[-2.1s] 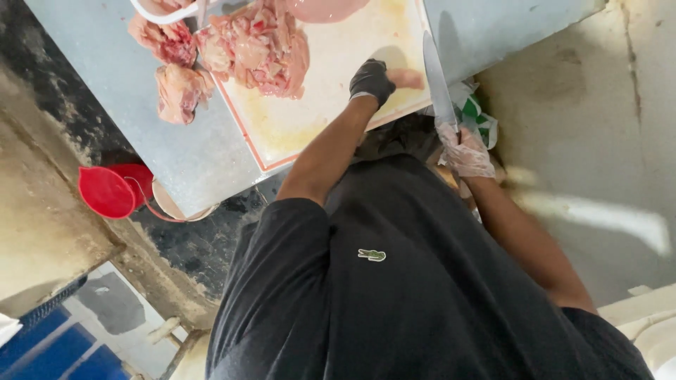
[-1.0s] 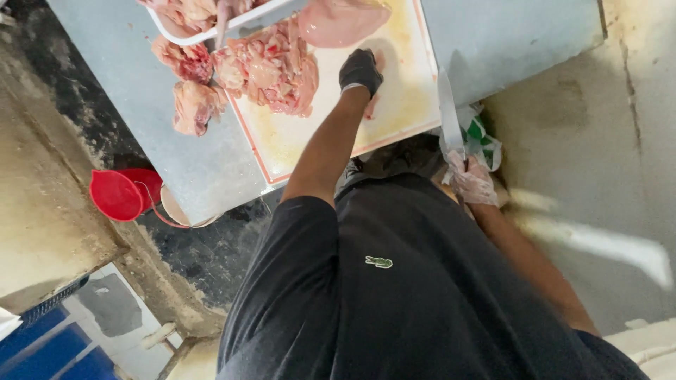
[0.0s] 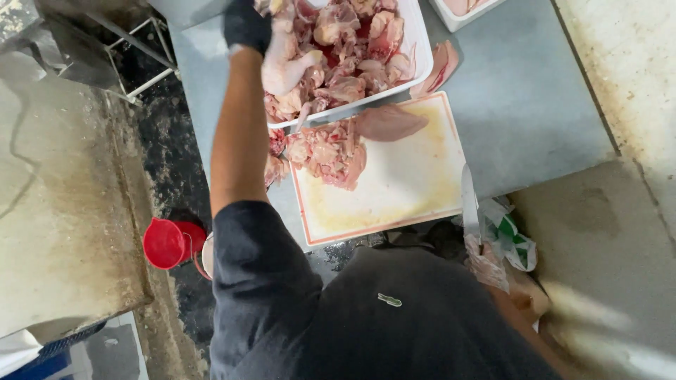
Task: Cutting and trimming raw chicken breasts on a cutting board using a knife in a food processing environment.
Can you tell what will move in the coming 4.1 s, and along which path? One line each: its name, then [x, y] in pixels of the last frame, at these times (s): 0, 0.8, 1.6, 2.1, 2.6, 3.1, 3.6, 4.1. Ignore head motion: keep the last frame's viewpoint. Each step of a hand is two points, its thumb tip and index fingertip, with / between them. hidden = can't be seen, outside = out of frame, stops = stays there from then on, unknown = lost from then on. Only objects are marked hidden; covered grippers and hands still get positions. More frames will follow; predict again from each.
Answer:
large kitchen knife: [470, 206] [488, 216] [506, 212] [483, 208] [468, 222] [477, 214] [465, 210] [461, 206]
boneless chicken breast: [389, 122] [389, 122] [398, 122] [401, 176] [426, 186] [453, 184] stops
right hand: [470, 249]/[479, 242] [489, 260]/[500, 259] [510, 251]/[516, 254] [483, 244]/[488, 254] [470, 261]/[466, 262] [476, 244]/[467, 259] [475, 242]/[470, 247] [474, 233]/[466, 250]

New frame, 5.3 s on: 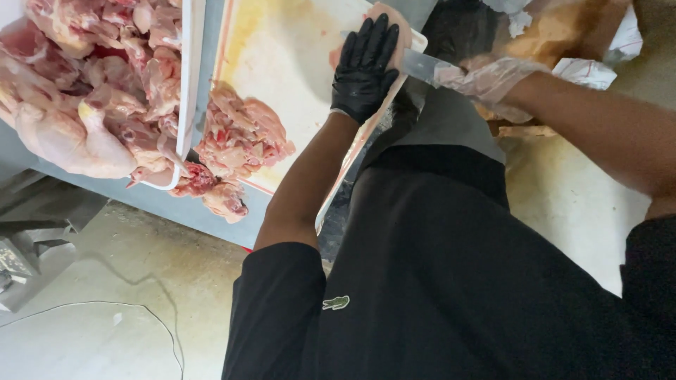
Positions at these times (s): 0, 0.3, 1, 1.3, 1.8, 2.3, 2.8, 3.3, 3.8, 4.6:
large kitchen knife: [412, 64] [369, 56] [396, 79] [357, 67] [390, 100] [407, 120] [414, 65] [429, 48] [406, 38] [390, 69]
boneless chicken breast: [380, 47] [379, 47] [381, 53] [381, 54] [382, 66] [377, 87] [377, 87] [381, 57] [378, 66] [378, 63]
thin chicken cutlet: hidden hidden hidden hidden hidden [393, 27] [313, 99] [280, 45] stops
left hand: [398, 66]/[395, 31] [395, 64]/[395, 30] [391, 66]/[393, 32] [394, 67]/[396, 33] [394, 63]/[398, 29] [375, 40]/[385, 24] [310, 108]/[314, 99] [396, 76]/[394, 41] stops
right hand: [442, 79]/[455, 88] [413, 80]/[420, 86] [426, 92]/[438, 97] [395, 89]/[405, 98] [428, 124]/[428, 124] [458, 132]/[462, 127] [453, 100]/[458, 107] [464, 90]/[461, 101] [438, 70]/[441, 81] [423, 88]/[436, 97]

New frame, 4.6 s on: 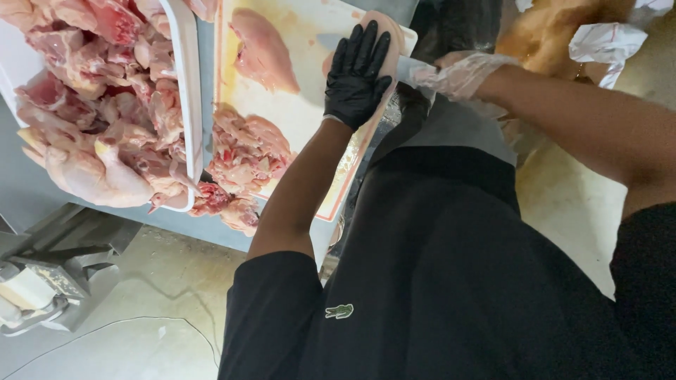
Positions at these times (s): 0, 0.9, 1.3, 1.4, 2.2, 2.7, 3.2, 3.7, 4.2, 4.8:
large kitchen knife: [382, 61] [404, 83] [355, 83] [353, 85] [386, 117] [394, 129] [405, 150] [388, 79] [408, 40] [422, 35]
boneless chicken breast: [368, 57] [373, 57] [377, 58] [378, 63] [378, 80] [390, 86] [374, 92] [374, 92] [374, 92] [363, 62]
thin chicken cutlet: hidden hidden hidden hidden hidden hidden [405, 44] [261, 45] [259, 54] [254, 42]
left hand: [389, 69]/[385, 34] [394, 76]/[394, 42] [396, 77]/[394, 41] [394, 80]/[395, 46] [391, 77]/[388, 47] [396, 71]/[400, 36] [399, 35]/[394, 24] [276, 76]/[266, 67] [235, 22]/[214, 19] [392, 59]/[383, 16]
right hand: [419, 76]/[435, 83] [435, 90]/[450, 103] [411, 102]/[418, 107] [404, 108]/[413, 114] [405, 129]/[420, 145] [421, 148]/[435, 150] [442, 161]/[463, 152] [433, 106]/[440, 112] [442, 91]/[439, 89] [455, 79]/[449, 92]

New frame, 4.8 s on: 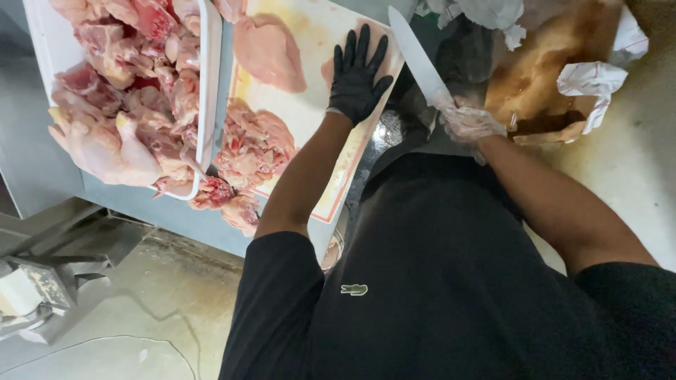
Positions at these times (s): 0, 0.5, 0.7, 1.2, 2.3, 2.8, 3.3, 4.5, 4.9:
large kitchen knife: [417, 58] [412, 56] [398, 41] [411, 51] [394, 62] [371, 50] [366, 69] [399, 106] [361, 103]
boneless chicken breast: [362, 63] [369, 58] [369, 58] [368, 60] [365, 65] [367, 65] [368, 66] [372, 73] [377, 72]
left hand: [390, 73]/[382, 36] [389, 84]/[379, 48] [387, 85]/[379, 50] [388, 87]/[380, 52] [380, 90]/[378, 53] [380, 86]/[379, 54] [379, 86]/[380, 54] [374, 85]/[380, 61] [394, 87]/[395, 62]
right hand: [447, 97]/[442, 108] [442, 92]/[442, 99] [430, 73]/[435, 89] [448, 83]/[455, 96] [428, 86]/[433, 90] [416, 83]/[423, 93] [406, 85]/[415, 94] [436, 117]/[443, 123] [403, 115]/[417, 122]

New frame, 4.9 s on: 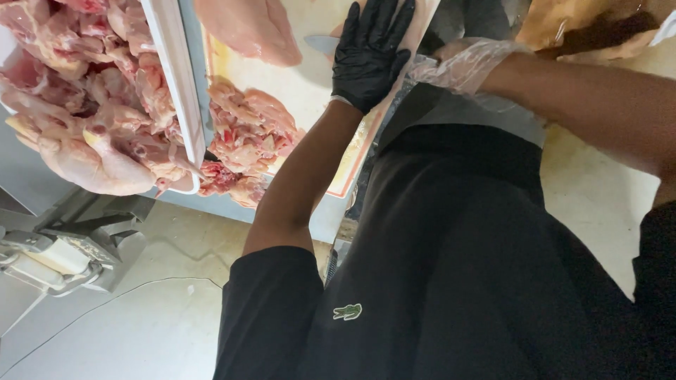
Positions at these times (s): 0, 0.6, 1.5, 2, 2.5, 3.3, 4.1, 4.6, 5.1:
large kitchen knife: [364, 57] [354, 54] [384, 74] [348, 63] [384, 94] [431, 70] [401, 99] [437, 30] [417, 10]
boneless chicken breast: [382, 32] [381, 42] [373, 41] [369, 42] [376, 52] [376, 60] [376, 60] [385, 46] [378, 36]
thin chicken cutlet: hidden hidden hidden hidden hidden [250, 27] [225, 186] [250, 46] [250, 46]
left hand: [406, 44]/[407, 7] [404, 46]/[409, 9] [381, 40]/outside [391, 44]/[387, 5] [393, 40]/[382, 12] [276, 23]/[274, 8] [243, 129]/[217, 121] [389, 43]/[368, 2] [394, 50]/[385, 12]
right hand: [417, 72]/[434, 77] [403, 81]/[417, 95] [424, 89]/[423, 98] [405, 92]/[409, 99] [422, 116]/[436, 127] [492, 89]/[505, 89] [457, 109]/[461, 102] [468, 78]/[471, 86] [445, 54]/[448, 68]

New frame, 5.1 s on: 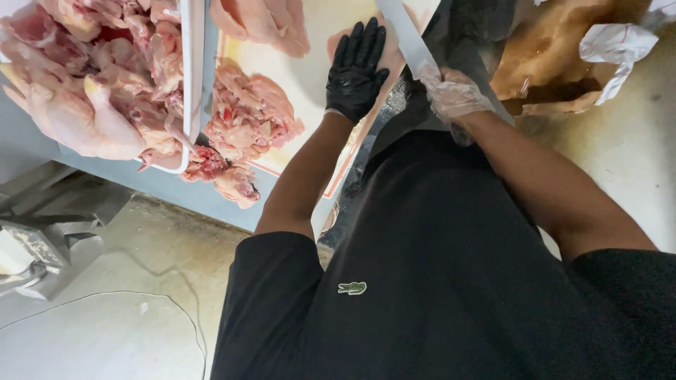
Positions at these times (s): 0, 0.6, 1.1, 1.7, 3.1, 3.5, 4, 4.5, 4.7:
large kitchen knife: [407, 34] [399, 53] [404, 50] [403, 73] [369, 103] [394, 119] [400, 60] [395, 88] [463, 17]
boneless chicken breast: [374, 44] [375, 49] [371, 50] [377, 50] [375, 60] [389, 42] [386, 41] [386, 41] [396, 31]
thin chicken cutlet: hidden hidden hidden hidden hidden [370, 28] [272, 36] [286, 5] [270, 2]
left hand: [386, 63]/[381, 30] [384, 69]/[380, 36] [388, 69]/[383, 36] [381, 67]/[380, 38] [378, 64]/[375, 38] [375, 49]/[365, 12] [273, 66]/[270, 52] outside [380, 14]/outside
right hand: [428, 71]/[430, 86] [423, 87]/[423, 92] [421, 78]/[423, 88] [424, 90]/[430, 106] [397, 118]/[405, 128] [443, 140]/[455, 138] [438, 87]/[455, 98] [446, 110]/[452, 115] [488, 69]/[510, 73]

